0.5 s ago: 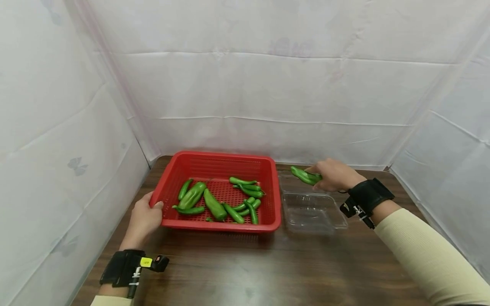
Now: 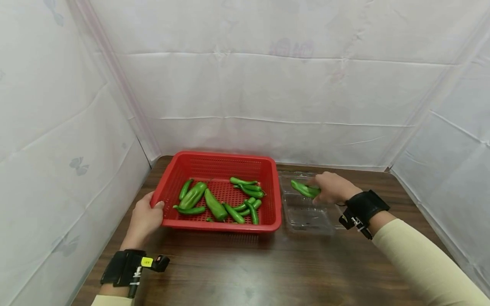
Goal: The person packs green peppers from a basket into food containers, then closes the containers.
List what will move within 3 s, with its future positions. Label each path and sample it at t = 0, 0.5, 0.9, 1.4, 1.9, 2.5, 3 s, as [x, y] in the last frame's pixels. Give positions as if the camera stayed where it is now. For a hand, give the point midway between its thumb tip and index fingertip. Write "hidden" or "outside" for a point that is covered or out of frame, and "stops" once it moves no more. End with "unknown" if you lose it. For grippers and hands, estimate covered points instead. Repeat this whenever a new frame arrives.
large green pepper: [305, 190] [304, 203] [302, 210] [302, 213] stops
right hand: [304, 196] [305, 211] [303, 215] [301, 219] [302, 218] [284, 182] [241, 175]

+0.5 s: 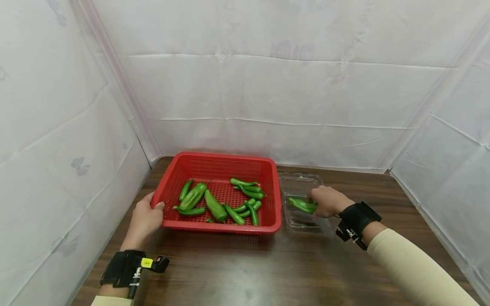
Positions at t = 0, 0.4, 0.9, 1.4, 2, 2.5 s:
large green pepper: [304, 205] [302, 212] [302, 214] stops
right hand: [305, 212] [303, 217] [301, 220] [302, 220] [284, 184] [241, 176]

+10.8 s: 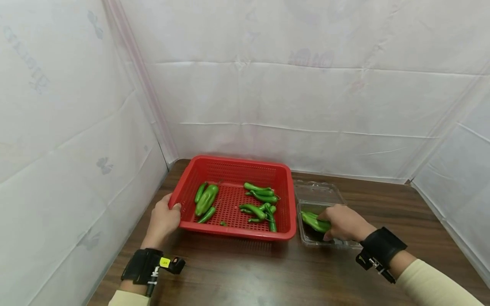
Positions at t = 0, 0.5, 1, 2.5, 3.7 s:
right hand: [314, 232] [315, 235] [315, 235] [293, 193] [259, 191]

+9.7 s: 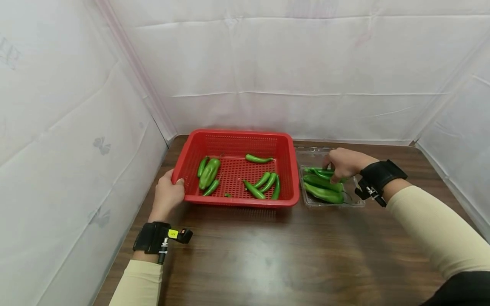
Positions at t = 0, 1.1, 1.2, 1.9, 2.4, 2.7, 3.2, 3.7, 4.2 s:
right hand: [320, 177] [318, 180] [318, 179] [318, 177] [317, 175] [316, 173] [304, 155] [274, 158] [254, 186]

